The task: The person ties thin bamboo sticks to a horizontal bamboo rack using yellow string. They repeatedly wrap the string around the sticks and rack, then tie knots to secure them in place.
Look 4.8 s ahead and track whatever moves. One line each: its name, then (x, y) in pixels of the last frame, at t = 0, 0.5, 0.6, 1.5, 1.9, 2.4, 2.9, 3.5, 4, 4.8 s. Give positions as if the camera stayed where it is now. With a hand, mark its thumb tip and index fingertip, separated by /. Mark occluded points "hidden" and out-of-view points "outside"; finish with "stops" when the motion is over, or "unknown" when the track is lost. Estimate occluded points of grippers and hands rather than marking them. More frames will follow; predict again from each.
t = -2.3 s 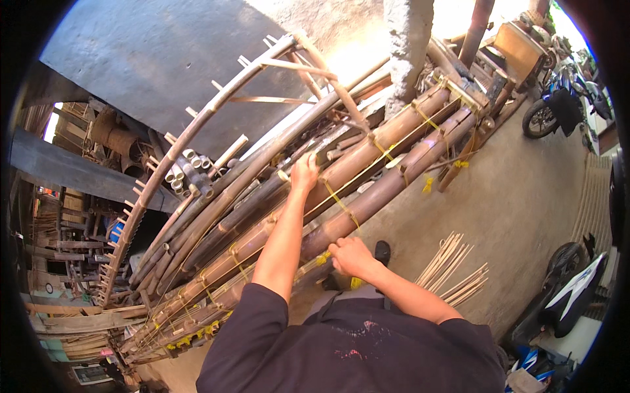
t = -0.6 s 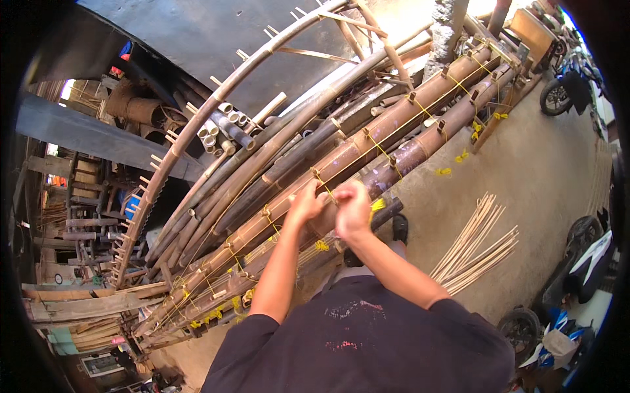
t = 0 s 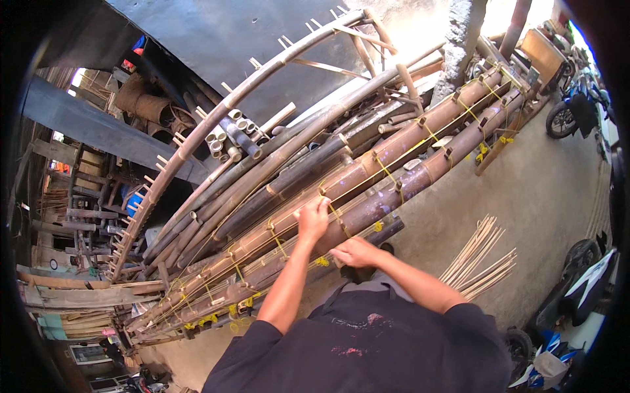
yellow string bundle: hidden hidden hidden (284, 206) (237, 233) (192, 260) hidden hidden (184, 274) (189, 272)
left hand: (325, 198)/(327, 201) (289, 178)/(288, 173) (271, 207)/(272, 207) (269, 206)/(275, 207) (245, 217)/(244, 207) (247, 255)/(250, 254) (231, 237)/(238, 238) (214, 278)/(214, 271) (217, 277)/(221, 273) (215, 279)/(218, 277)
right hand: (332, 254)/(345, 259) (307, 280)/(305, 276) (309, 266)/(302, 267) (284, 286)/(296, 288) (263, 302)/(264, 300) (219, 239)/(228, 234) (248, 304)/(260, 307) (235, 301)/(231, 299) (185, 268)/(196, 272) (165, 261)/(160, 253)

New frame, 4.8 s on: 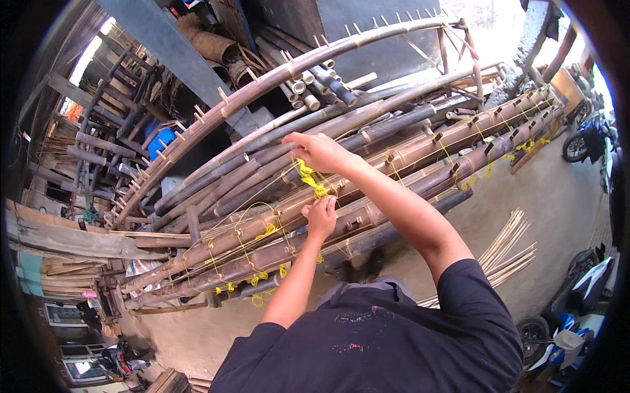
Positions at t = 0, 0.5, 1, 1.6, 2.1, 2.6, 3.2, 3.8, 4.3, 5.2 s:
yellow string bundle: (311, 180) (329, 174) (339, 225) (336, 164) (299, 177) (314, 168) (277, 136) hidden hidden hidden
yellow string bundle: hidden hidden hidden hidden hidden hidden (340, 219) (339, 279) (392, 234) (392, 234)
yellow string bundle: hidden hidden hidden hidden hidden hidden (262, 232) (244, 227) (288, 197) (276, 191)
left hand: (334, 200)/(333, 199) (336, 200)/(335, 199) (332, 185)/(335, 183) (333, 172)/(336, 171) (331, 172)/(333, 169) (297, 177)/(305, 155) (277, 141)/(290, 150) (235, 180)/(240, 181) (287, 231)/(284, 222) (278, 197)/(285, 198)
right hand: (295, 150)/(288, 138) (316, 137)/(312, 136) (350, 248)/(348, 244) (334, 165)/(332, 170) (314, 169)/(315, 177) (320, 186)/(321, 195) (346, 220)/(349, 221) (347, 280)/(354, 277) (321, 249)/(314, 246) (280, 275)/(290, 279)

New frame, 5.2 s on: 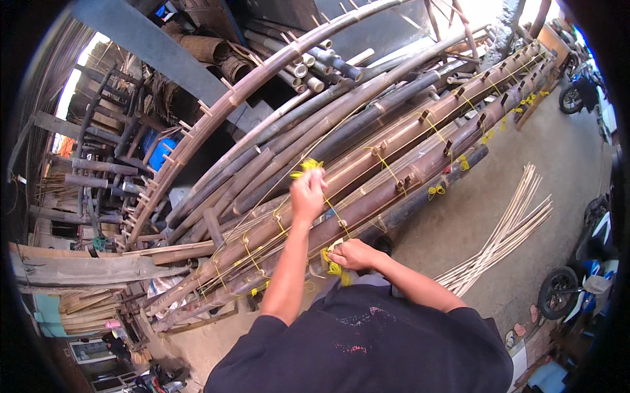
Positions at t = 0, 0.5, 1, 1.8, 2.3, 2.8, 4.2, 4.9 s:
yellow string bundle: (309, 167) (271, 195) (238, 222) (275, 221) (281, 186) (252, 193) (201, 201) hidden
yellow string bundle: (335, 267) hidden hidden hidden hidden hidden (320, 215) hidden
left hand: (316, 171)/(322, 172) (279, 194)/(278, 191) (292, 225)/(290, 225) (271, 188)/(274, 189) (290, 186)/(290, 185) (290, 203)/(293, 203) (204, 202)/(215, 200) (206, 288)/(207, 286)
right hand: (332, 257)/(342, 260) (314, 268)/(311, 262) (241, 205)/(262, 203) (299, 251)/(307, 260) (280, 191)/(283, 198) (260, 190)/(261, 202) (327, 206)/(320, 206) (238, 267)/(240, 262)

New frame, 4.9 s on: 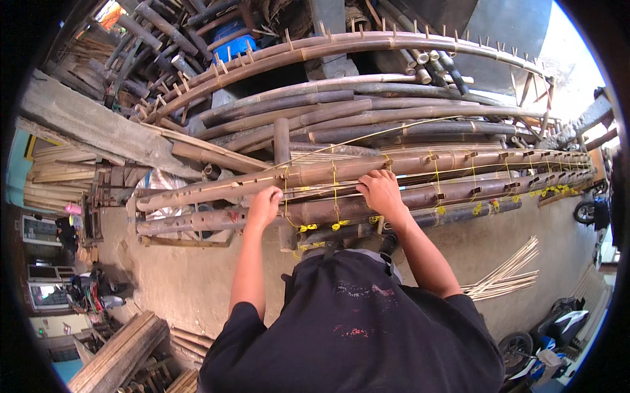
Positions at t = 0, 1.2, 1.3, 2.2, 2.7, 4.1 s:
yellow string bundle: hidden hidden (427, 220) (376, 258) (394, 213) hidden
yellow string bundle: hidden hidden hidden hidden (329, 137) (360, 134)
yellow string bundle: hidden hidden hidden hidden (344, 225) (311, 292)
left hand: (280, 196)/(278, 195) (382, 186)/(380, 177) (382, 185)/(378, 177) (381, 173)/(380, 176) (369, 138)/(363, 142) (334, 130)/(336, 132)
right hand: (363, 185)/(366, 181) (417, 211)/(408, 205) (415, 199)/(409, 196) (377, 236)/(383, 242) (373, 232)/(377, 228) (308, 261)/(317, 268)

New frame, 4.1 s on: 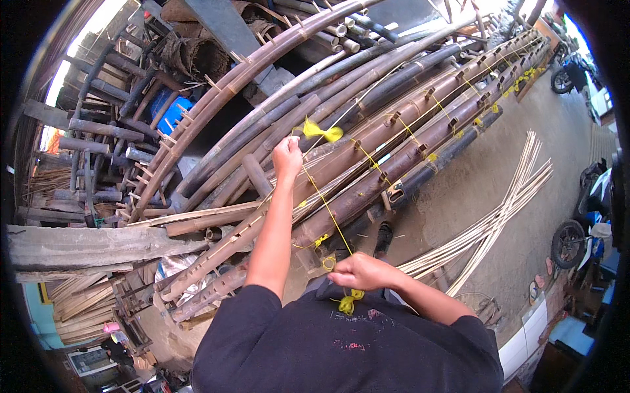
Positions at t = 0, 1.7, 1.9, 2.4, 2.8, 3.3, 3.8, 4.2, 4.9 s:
yellow string bundle: (349, 300) (315, 268) hidden hidden hidden hidden hidden hidden hidden
yellow string bundle: (321, 240) hidden hidden (312, 246) (298, 268) (282, 291) hidden hidden hidden
left hand: (296, 140)/(299, 141) (325, 203)/(321, 201) (323, 199)/(318, 199) (289, 230)/(291, 227) (292, 224)/(293, 221) (267, 186)/(276, 188) (278, 177)/(267, 171) (454, 191)/(451, 182) (468, 267)/(469, 259)
right hand: (332, 273)/(344, 275) (321, 250)/(335, 249) (322, 252)/(329, 245) (315, 234)/(309, 239) (256, 190)/(271, 186) (293, 270)/(305, 272) (336, 265)/(337, 253) (436, 248)/(435, 246) (454, 258)/(452, 261)

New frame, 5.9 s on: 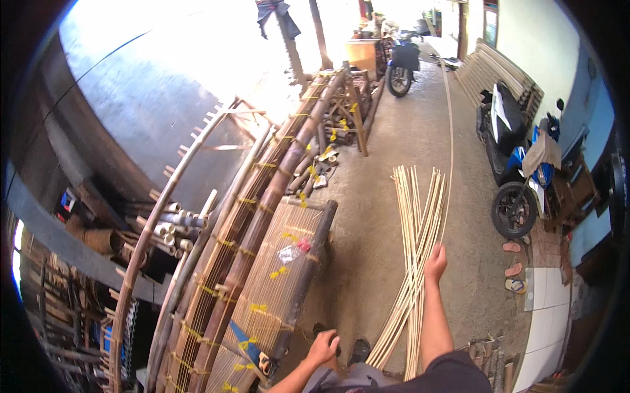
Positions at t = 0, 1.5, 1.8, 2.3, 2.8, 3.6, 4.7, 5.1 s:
long thin bamboo strip: (450, 167) (199, 346) (166, 372) (185, 355) (152, 344) (192, 287) (263, 142) (297, 102)
left hand: (338, 340)/(334, 331) outside unknown
right hand: (436, 246)/(433, 254) (275, 143)/(267, 160) (276, 162)/(255, 174) (230, 175)/(234, 190) (221, 163)/(207, 173) (216, 175)/(216, 186) (267, 127)/(270, 121) (316, 62)/(317, 57)

